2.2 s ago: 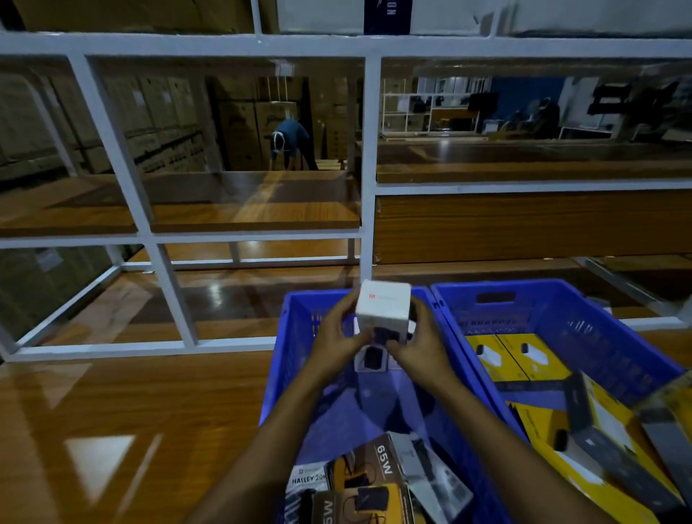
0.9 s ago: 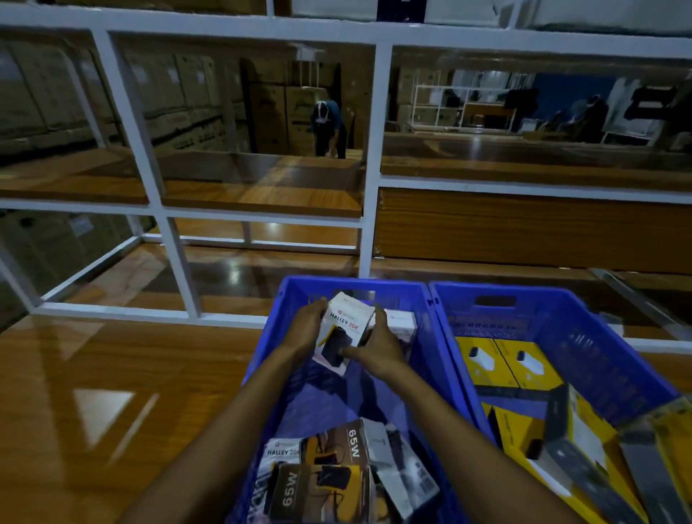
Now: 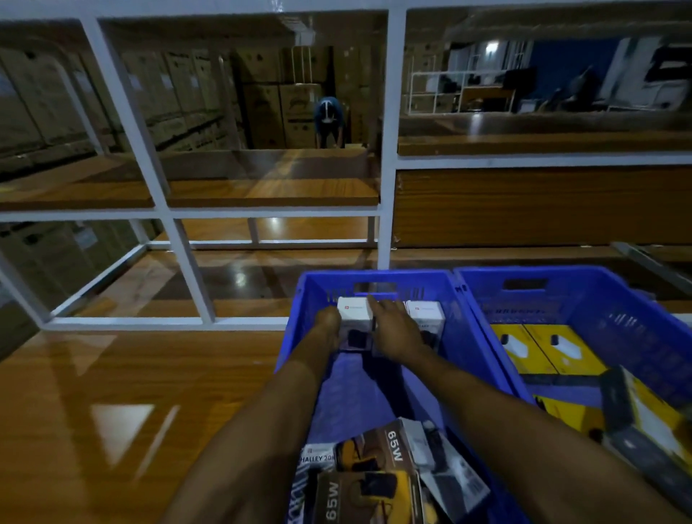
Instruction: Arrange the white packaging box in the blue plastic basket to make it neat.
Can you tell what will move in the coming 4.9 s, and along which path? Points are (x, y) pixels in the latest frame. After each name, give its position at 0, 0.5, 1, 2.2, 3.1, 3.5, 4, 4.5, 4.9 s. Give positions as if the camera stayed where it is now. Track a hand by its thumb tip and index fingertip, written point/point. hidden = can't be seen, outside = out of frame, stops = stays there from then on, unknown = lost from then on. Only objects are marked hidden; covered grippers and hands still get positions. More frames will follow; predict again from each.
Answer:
white Halley 20K box: (381, 448) (381, 448) (381, 448) (417, 326) (413, 304) (414, 310) (409, 285) (404, 294) (399, 296)
left hand: (339, 314)/(351, 308) (341, 308)/(345, 314) (338, 310)/(343, 318) (406, 292)/(419, 308) (383, 313)/(384, 267) (390, 302)/(393, 283) (403, 316)/(394, 301) (386, 305)/(394, 288) (378, 307)/(390, 290)
right hand: (379, 334)/(372, 294) (384, 361)/(376, 310) (383, 349)/(385, 303) (425, 295)/(423, 301) (424, 303)/(420, 298) (425, 299)/(433, 275) (420, 297)/(420, 288) (412, 304)/(432, 280) (406, 309)/(423, 283)

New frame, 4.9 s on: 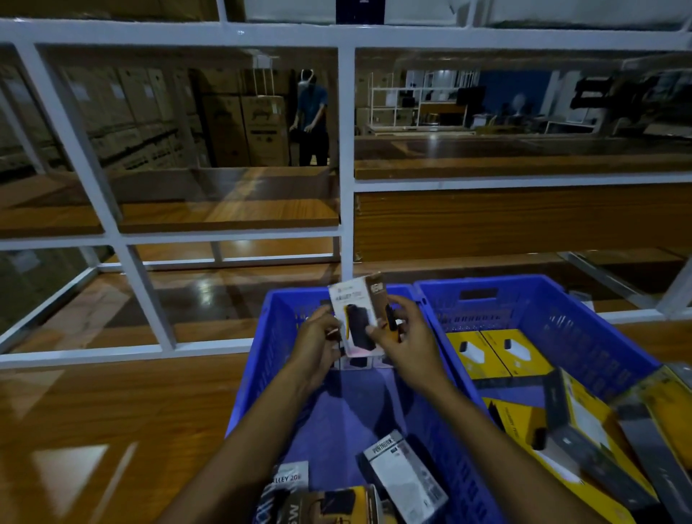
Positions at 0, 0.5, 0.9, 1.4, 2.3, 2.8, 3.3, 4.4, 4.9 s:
white Halley 20K box: (360, 316) (375, 347) (380, 358) (389, 354) (389, 373) stops
white Halley 20K box: (404, 476) (404, 476) (404, 476) (404, 476) (404, 476) (366, 426) (380, 354) (370, 328) (353, 325)
left hand: (341, 326)/(353, 308) (356, 352)/(371, 325) (368, 358)/(381, 349) (375, 365)/(389, 355) (361, 421)/(355, 424) (347, 346)/(352, 351) (367, 336)/(376, 342) (352, 315)/(338, 287) (341, 330)/(360, 322)
right hand: (367, 327)/(382, 301) (381, 353)/(385, 298) (396, 355)/(390, 334) (394, 363)/(394, 350) (367, 462)/(389, 442) (352, 382)/(364, 381) (404, 324)/(380, 331) (386, 323)/(378, 325) (349, 347)/(363, 310)

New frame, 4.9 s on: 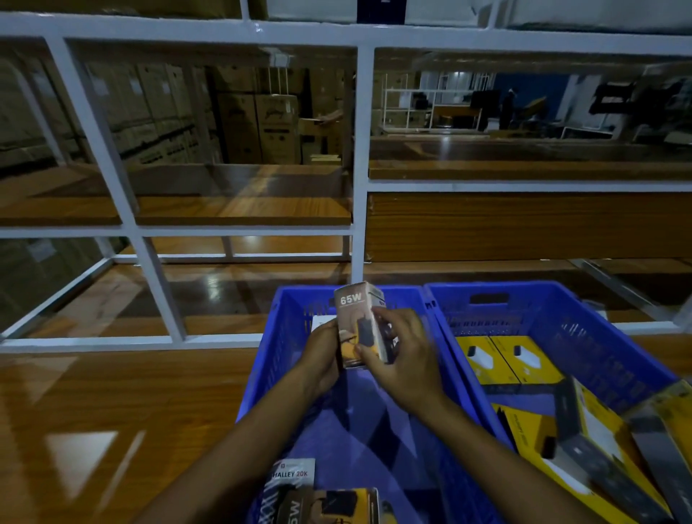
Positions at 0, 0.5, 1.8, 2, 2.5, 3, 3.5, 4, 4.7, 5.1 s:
white Halley 20K box: (363, 324) (368, 323) (358, 371) (357, 358) (364, 362) (364, 363) (365, 377) stops
white Halley 20K box: (330, 507) (330, 507) (330, 507) (330, 507) (330, 507) (330, 507) (330, 507) (322, 518) (359, 367) (374, 322)
left hand: (350, 328)/(370, 322) (354, 316)/(348, 319) (334, 317)/(343, 325) (324, 317)/(338, 332) (336, 331)/(356, 347) (332, 327)/(355, 345) (352, 378)/(352, 388) (336, 432)/(337, 443) (319, 304)/(329, 315) (358, 310)/(356, 300)
right hand: (359, 346)/(374, 309) (390, 319)/(390, 314) (378, 371)/(380, 342) (370, 368)/(371, 331) (394, 354)/(382, 343) (388, 366)/(385, 352) (368, 391)/(366, 374) outside/(321, 466) (374, 380)/(370, 362) (388, 331)/(378, 333)

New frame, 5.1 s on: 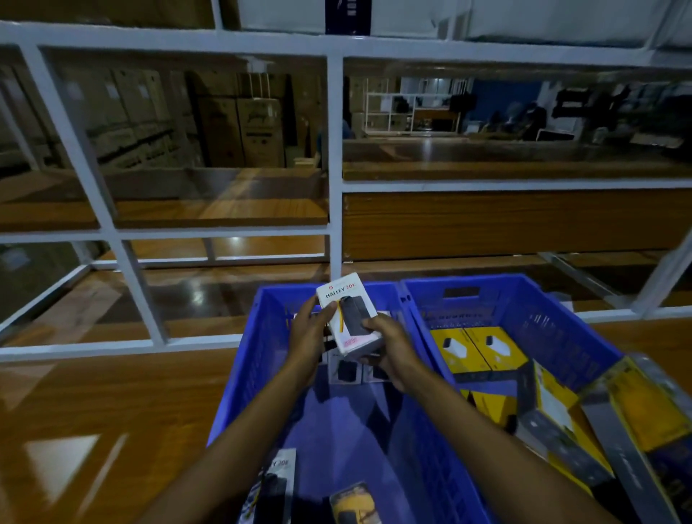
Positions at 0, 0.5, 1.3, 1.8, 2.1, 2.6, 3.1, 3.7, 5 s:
white Halley 20K box: (350, 316) (353, 314) (329, 317) (350, 317) (354, 327) (364, 307) (330, 329) (296, 337) (310, 357)
left hand: (334, 304)/(333, 296) (335, 305)/(330, 287) (317, 318)/(338, 311) (322, 309)/(331, 306) (325, 313)/(332, 312) (334, 313)/(339, 308) (305, 322)/(314, 324) (268, 309)/(297, 315) (281, 307)/(305, 323)
right hand: (362, 323)/(354, 325) (361, 325)/(353, 324) (321, 360)/(341, 302) (372, 311)/(356, 316) (378, 309)/(357, 326) (391, 324)/(357, 323) (335, 353)/(344, 326) (309, 357)/(301, 303) (319, 365)/(325, 318)

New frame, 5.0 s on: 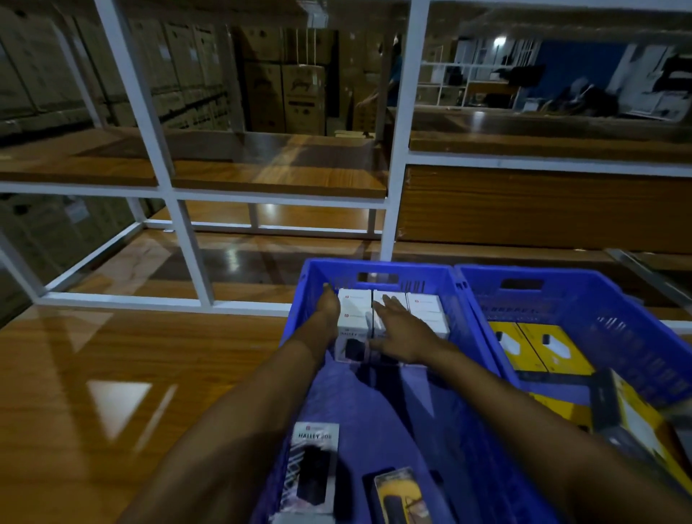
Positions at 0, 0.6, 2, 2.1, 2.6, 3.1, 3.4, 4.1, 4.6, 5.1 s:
white Halley 20K box: (310, 470) (310, 476) (386, 304) (392, 289) (392, 279) (385, 283) (394, 287) (390, 298) (394, 298) (410, 349)
left hand: (326, 280)/(348, 299) (349, 341)/(346, 351) (354, 290)/(357, 285) (358, 277)/(359, 273) (359, 275)/(362, 270) (365, 289)/(387, 291) (375, 276)/(380, 276) (370, 282)/(372, 260) (352, 274)/(375, 274) (384, 331)/(395, 331)
right hand: (365, 344)/(373, 296) (293, 437)/(316, 422) (397, 293)/(383, 298) (404, 288)/(385, 292) (394, 292)/(389, 281) (364, 314)/(405, 265) (400, 290)/(403, 276) (393, 312)/(386, 304) (389, 330)/(400, 288) (408, 350)/(409, 312)

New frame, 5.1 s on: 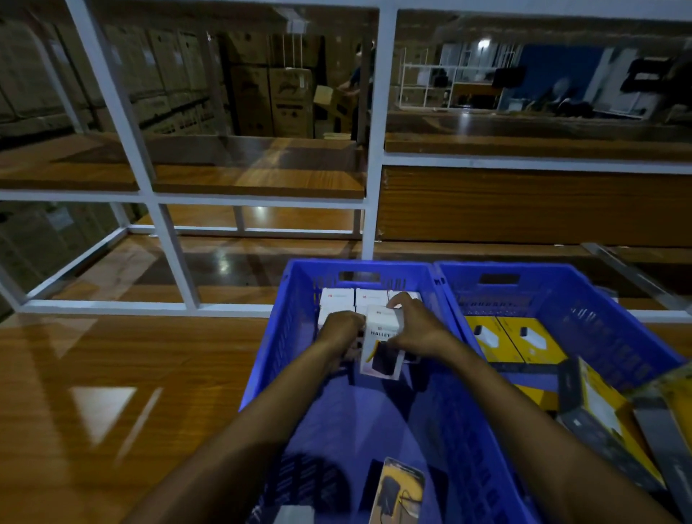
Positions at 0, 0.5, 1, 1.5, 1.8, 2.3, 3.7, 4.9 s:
white Halley 20K box: (383, 342) (410, 353) (408, 355) (407, 373) (411, 369) (411, 369) (411, 369) hidden
white Halley 20K box: (398, 494) (398, 494) (398, 494) (398, 494) (398, 494) (371, 416) (388, 308) (375, 321)
left hand: (363, 328)/(375, 327) (381, 350)/(392, 347) (386, 361)/(397, 351) (377, 384)/(375, 387) (365, 430)/(361, 434) (376, 329)/(368, 350) (361, 286)/(386, 294) (344, 302)/(374, 300)
right hand: (388, 345)/(388, 309) (413, 347)/(410, 321) (416, 341)/(413, 335) (402, 369)/(407, 352) (355, 454)/(397, 439) (381, 367)/(383, 375) (414, 323)/(401, 285) (372, 337)/(394, 290)

